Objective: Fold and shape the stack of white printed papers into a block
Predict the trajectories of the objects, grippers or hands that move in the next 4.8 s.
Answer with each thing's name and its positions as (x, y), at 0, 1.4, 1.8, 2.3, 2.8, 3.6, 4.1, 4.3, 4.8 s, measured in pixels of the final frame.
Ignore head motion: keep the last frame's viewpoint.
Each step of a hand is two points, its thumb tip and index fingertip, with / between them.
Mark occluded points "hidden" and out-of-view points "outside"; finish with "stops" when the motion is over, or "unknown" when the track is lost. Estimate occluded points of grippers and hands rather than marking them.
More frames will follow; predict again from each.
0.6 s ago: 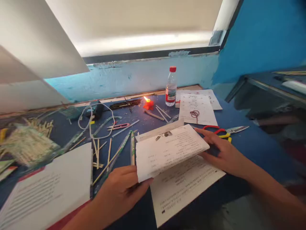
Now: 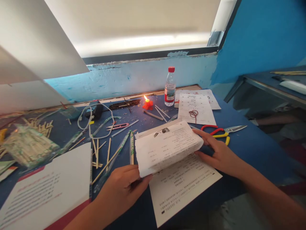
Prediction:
white printed paper stack: (171, 158) (170, 156) (169, 156) (169, 156) (169, 154) (171, 157) (169, 149) stops
left hand: (148, 175)/(151, 178) (151, 172)/(153, 174) (151, 172)/(152, 175) (152, 173)/(153, 175) (146, 163)/(145, 170) (148, 163)/(149, 164) (148, 168)/(152, 164) (146, 172)/(153, 167) (155, 171)/(156, 154)
right hand: (198, 151)/(193, 130) (191, 154)/(189, 127) (191, 154)/(190, 128) (191, 153)/(191, 127) (193, 153)/(191, 131) (211, 169)/(202, 157) (197, 151)/(195, 146) (195, 149)/(204, 146) (192, 152)/(195, 137)

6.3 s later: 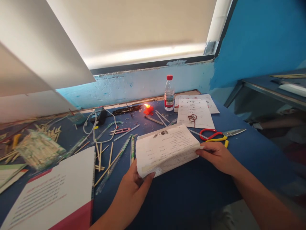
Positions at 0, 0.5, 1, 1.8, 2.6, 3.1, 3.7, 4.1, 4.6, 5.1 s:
white printed paper stack: (167, 150) (168, 151) (170, 153) (171, 151) (172, 152) (173, 155) (174, 156) (175, 157) (175, 159) (171, 157)
left hand: (154, 169)/(150, 152) (156, 178)/(153, 158) (150, 179)/(149, 171) (153, 179)/(149, 181) (153, 181)/(153, 172) (152, 185)/(150, 182) (146, 181)/(137, 172) (143, 142)/(141, 131) (139, 159)/(152, 143) (145, 146)/(150, 140)
right hand: (195, 151)/(193, 155) (194, 151)/(197, 156) (195, 152)/(195, 153) (194, 159)/(192, 156) (193, 161)/(189, 154) (195, 164)/(187, 152) (197, 168)/(186, 158) (196, 170)/(186, 157) (195, 168)/(184, 156) (197, 164)/(190, 155)

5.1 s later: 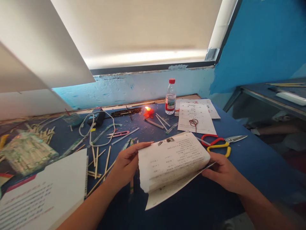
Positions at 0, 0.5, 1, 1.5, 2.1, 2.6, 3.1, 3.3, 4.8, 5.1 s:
left hand: (146, 152)/(151, 145) (144, 150)/(149, 143) (143, 150)/(148, 143) (143, 149)/(147, 143) (148, 153)/(149, 147) (148, 156)/(148, 149) (149, 158)/(149, 148) (150, 158)/(148, 146) (142, 204)/(155, 182) (154, 194)/(158, 175)
right hand: (201, 173)/(193, 162) (198, 163)/(206, 154) (194, 168)/(200, 169) (194, 163)/(206, 155) (194, 166)/(201, 146) (194, 169)/(198, 142) (194, 169)/(197, 142) (194, 171)/(198, 143) (196, 182)/(198, 145) (195, 182)/(198, 145)

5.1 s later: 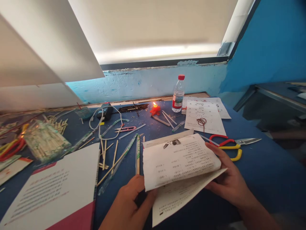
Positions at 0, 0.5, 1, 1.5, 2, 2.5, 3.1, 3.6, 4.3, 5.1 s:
white printed paper stack: (180, 166) (180, 165) (179, 160) (179, 161) (178, 160) (178, 159) (180, 159) stops
left hand: (160, 190)/(164, 172) (150, 192)/(163, 177) (156, 188)/(167, 173) (162, 187)/(166, 175) (159, 185)/(163, 172) (158, 184)/(163, 170) (160, 184)/(166, 171) (159, 185)/(166, 172) (156, 187)/(155, 189) (160, 184)/(160, 180)
right hand: (203, 183)/(206, 145) (202, 179)/(207, 144) (201, 172)/(206, 143) (207, 168)/(206, 145) (213, 162)/(208, 144) (211, 160)/(208, 143) (211, 167)/(209, 139) (209, 169)/(207, 142) (208, 165)/(209, 140) (208, 166)/(208, 141)

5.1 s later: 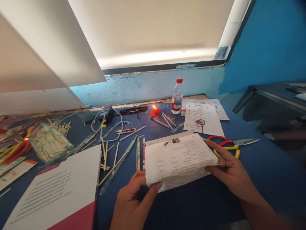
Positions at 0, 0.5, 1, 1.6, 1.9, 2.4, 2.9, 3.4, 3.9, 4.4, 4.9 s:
white printed paper stack: (180, 160) (181, 159) (182, 158) (182, 157) (182, 156) (183, 157) (183, 158) (182, 160) (178, 160) (172, 149) (172, 154)
left hand: (159, 184)/(159, 180) (159, 182)/(161, 180) (160, 179)/(160, 176) (162, 183)/(161, 171) (160, 181)/(161, 170) (161, 179)/(161, 173) (143, 174)/(139, 158) (157, 152)/(162, 142) (155, 149)/(159, 143) (149, 142)/(156, 134) (153, 146)/(156, 133)
right hand: (206, 166)/(206, 141) (207, 165)/(205, 144) (209, 162)/(206, 143) (210, 162)/(207, 142) (208, 163)/(207, 141) (209, 164)/(207, 144) (209, 165)/(208, 143) (209, 165)/(208, 143) (207, 165)/(209, 142) (198, 156)/(204, 131) (200, 162)/(202, 136)

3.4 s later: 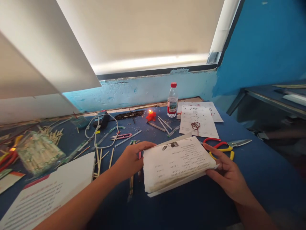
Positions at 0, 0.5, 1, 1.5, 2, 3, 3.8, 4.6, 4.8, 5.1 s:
white printed paper stack: (178, 165) (174, 165) (167, 154) (168, 159) (171, 160) (171, 163) (174, 159) stops
left hand: (153, 157)/(157, 147) (151, 155)/(155, 148) (144, 148)/(151, 140) (148, 152)/(151, 139) (151, 161)/(159, 156) (153, 169)/(154, 143) (154, 192)/(148, 174) (155, 197)/(159, 195) (155, 196)/(160, 195) (155, 198)/(161, 193)
right hand: (205, 169)/(203, 147) (203, 169)/(204, 145) (194, 160)/(198, 134) (195, 166)/(197, 140) (202, 144)/(199, 142) (204, 171)/(200, 164) (201, 163)/(199, 165) (202, 160)/(202, 162) stops

